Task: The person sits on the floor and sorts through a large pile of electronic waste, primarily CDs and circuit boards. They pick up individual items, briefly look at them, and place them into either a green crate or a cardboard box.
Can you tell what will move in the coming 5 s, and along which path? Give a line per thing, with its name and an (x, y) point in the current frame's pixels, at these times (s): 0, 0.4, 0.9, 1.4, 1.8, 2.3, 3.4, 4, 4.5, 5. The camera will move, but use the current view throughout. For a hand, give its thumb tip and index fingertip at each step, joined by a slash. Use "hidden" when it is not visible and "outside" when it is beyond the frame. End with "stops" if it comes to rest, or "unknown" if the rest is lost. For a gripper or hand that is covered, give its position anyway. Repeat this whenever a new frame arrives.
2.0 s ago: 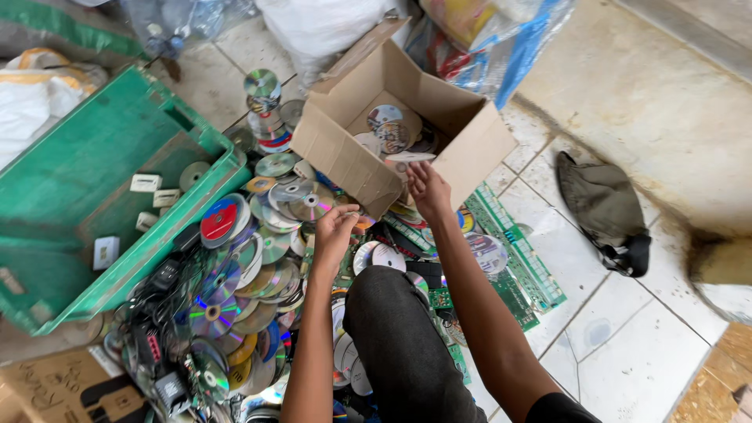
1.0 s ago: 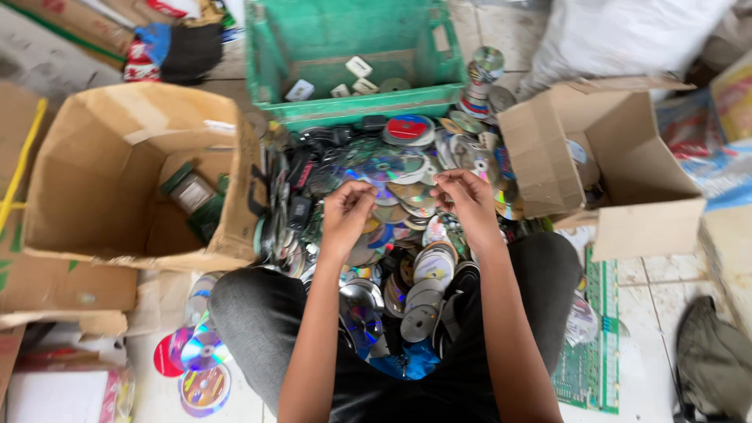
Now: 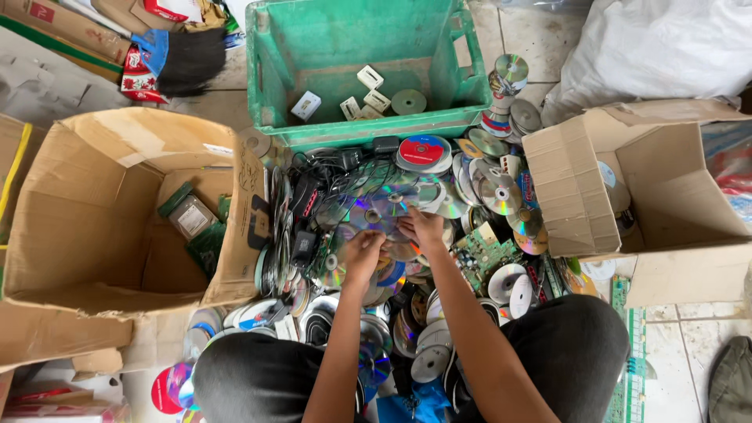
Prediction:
white-label DVD with purple underside: (375, 215) (399, 212) (410, 212) (416, 237) (429, 230) (417, 221) (223, 251) (218, 257) stops
left hand: (384, 233)/(384, 235) (381, 220)/(371, 216) (371, 212)/(375, 213) (392, 259)/(372, 217) (417, 260)/(406, 234) (415, 251)/(401, 229) (177, 301)/(156, 290) (180, 270)/(185, 265) (295, 247)/(290, 251) (400, 235)/(409, 255)
right hand: (408, 202)/(411, 213) (412, 219)/(414, 226) (433, 230)/(430, 237) (471, 250)/(458, 214) (477, 229)/(474, 216) (448, 244)/(447, 226) (219, 265)/(217, 240) (222, 232)/(220, 230) (304, 237)/(309, 251) (452, 225)/(451, 257)

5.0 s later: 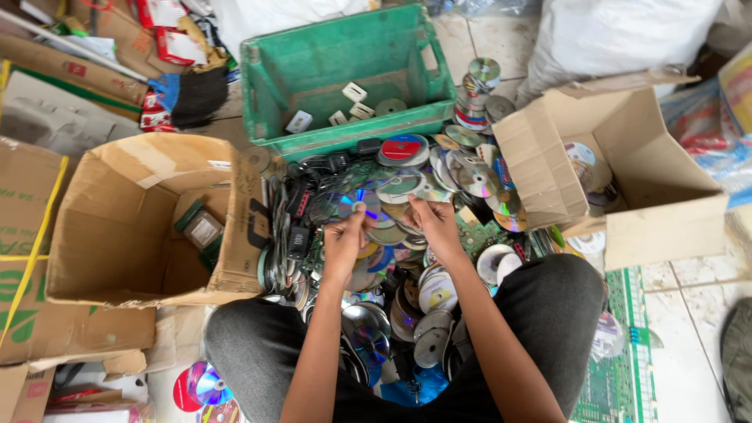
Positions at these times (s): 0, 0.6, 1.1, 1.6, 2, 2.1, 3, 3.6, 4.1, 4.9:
white-label DVD with blue iridescent underside: (358, 206) (358, 206) (361, 207) (364, 217) (375, 213) (372, 206) (381, 199) (375, 179) (370, 134) (386, 88)
left hand: (365, 210)/(376, 229) (350, 224)/(365, 217) (352, 220)/(354, 219) (346, 218)/(343, 213) (343, 206)/(350, 212) (335, 193)/(344, 205) (355, 211)/(350, 201) (349, 191)/(338, 179) (346, 136)/(335, 124) (346, 114)/(347, 115)
right hand: (410, 197)/(412, 225) (414, 199)/(401, 206) (381, 204)/(380, 205) (377, 211)/(384, 212) (388, 202)/(393, 202) (387, 198)/(388, 192) (400, 209)/(405, 181) (389, 186)/(396, 163) (380, 125)/(387, 111) (385, 112)/(382, 115)

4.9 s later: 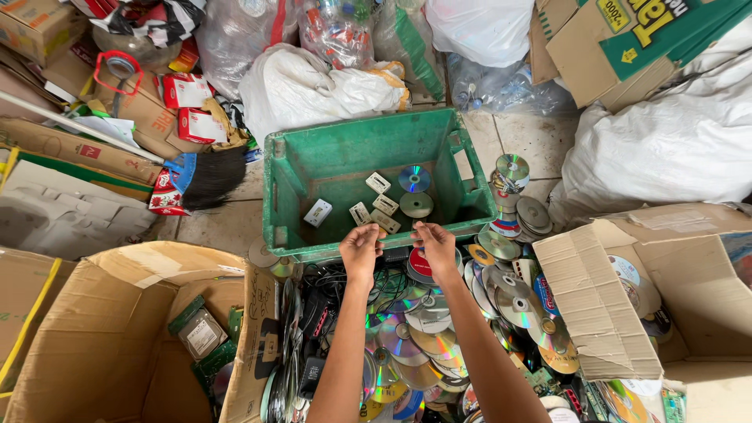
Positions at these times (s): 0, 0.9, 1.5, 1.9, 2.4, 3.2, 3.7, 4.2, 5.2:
white disc with wide clear hub: hidden (425, 313) (425, 313) (425, 313) (425, 313) (423, 301) (419, 327) (414, 360) (480, 380)
left hand: (377, 226)/(378, 226) (376, 386)/(381, 398) (377, 391)/(379, 387) (377, 371)/(381, 367) (394, 346)/(394, 342) (407, 316)/(403, 315) (404, 334)/(402, 324) (387, 375)/(383, 349) (439, 387)/(435, 358)
right hand: (419, 224)/(415, 226) (444, 379)/(436, 391) (439, 385)/(431, 384) (437, 366)/(430, 367) (433, 343)/(427, 343) (434, 320)/(441, 321) (434, 341)/(443, 322) (441, 376)/(443, 338) (523, 398)/(524, 356)

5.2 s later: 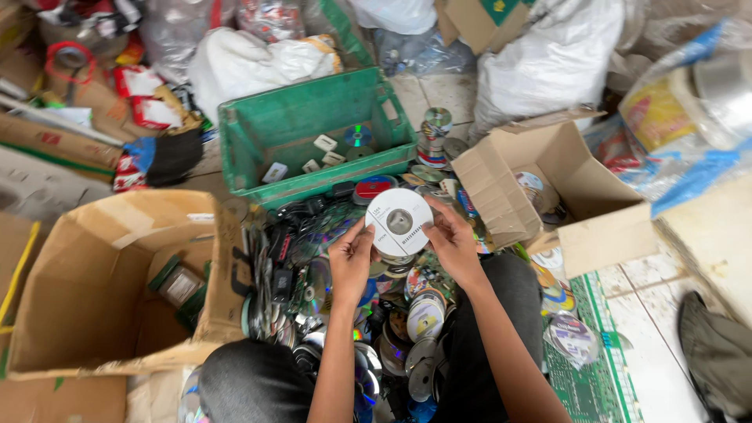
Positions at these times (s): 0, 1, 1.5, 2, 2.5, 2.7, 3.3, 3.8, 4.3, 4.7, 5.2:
white disc with wide clear hub: (399, 221) (554, 206) hidden hidden hidden hidden hidden hidden hidden hidden hidden
yellow cartoon-label disc: hidden hidden hidden hidden (374, 238) (374, 238) (374, 238) (369, 234) (345, 210) (331, 219) (338, 235)
left hand: (371, 230)/(368, 217) (540, 224)/(542, 227) (484, 238)/(489, 245) (348, 231)/(353, 248) (313, 254)/(314, 247) (311, 256)/(311, 247) (321, 239)/(326, 235) (347, 242)/(344, 235) (327, 228)/(331, 230) (341, 249)/(331, 240) (336, 244)/(331, 238)
right hand: (430, 226)/(428, 198) (567, 222)/(563, 223) (552, 212)/(549, 223) (426, 191)/(422, 203) (366, 224)/(365, 230) (366, 230)/(363, 228) (368, 234)/(369, 227) (368, 223)/(365, 223) (370, 192)/(363, 199) (351, 230)/(347, 222) (348, 218)/(344, 226)

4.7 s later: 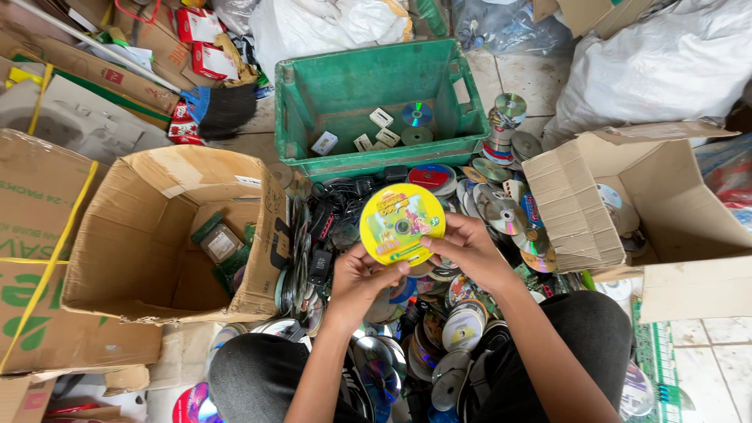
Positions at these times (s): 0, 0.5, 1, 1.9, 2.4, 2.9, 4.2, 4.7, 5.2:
yellow cartoon-label disc: (402, 226) (408, 246) (422, 230) (641, 221) (648, 234) (680, 230) hidden hidden hidden
left hand: (408, 262)/(397, 248) (404, 256)/(397, 246) (413, 240)/(406, 231) (617, 218)/(599, 203) (619, 235)/(619, 229) (548, 217)/(546, 226) (380, 234)/(383, 234) (389, 237)/(392, 235) (385, 228)/(388, 228)
right hand: (422, 240)/(418, 230) (421, 226)/(413, 234) (432, 234)/(426, 227) (641, 231)/(642, 225) (672, 251)/(652, 245) (608, 209)/(607, 227) (467, 214)/(468, 214) (442, 192)/(445, 190) (419, 184)/(441, 173)

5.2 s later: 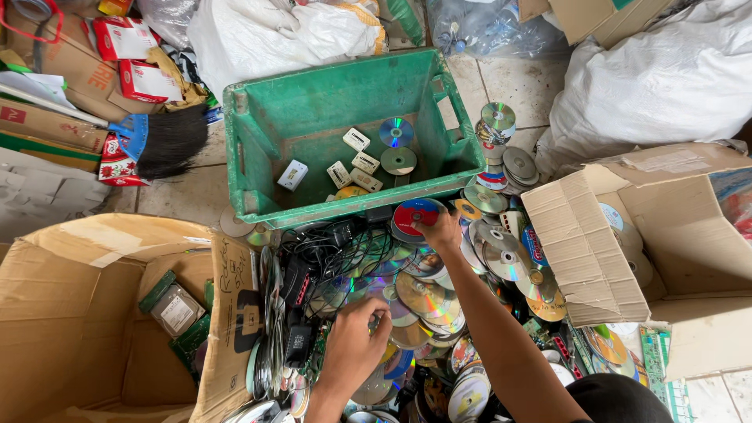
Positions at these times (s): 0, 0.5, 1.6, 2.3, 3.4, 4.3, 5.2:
red and blue disc: (417, 217) (423, 225) (406, 364) (289, 340) hidden hidden hidden
left hand: (385, 319)/(389, 317) (385, 312)/(387, 310) (400, 383)/(388, 357) (266, 371)/(253, 342) (264, 365)/(269, 355) (391, 352)/(384, 382) (367, 332)/(364, 364)
right hand: (411, 225)/(435, 208) (442, 215)/(449, 214) (434, 380)/(423, 355) (307, 322)/(306, 313) (330, 363)/(324, 359) (449, 321)/(456, 353) (413, 266)/(421, 259)

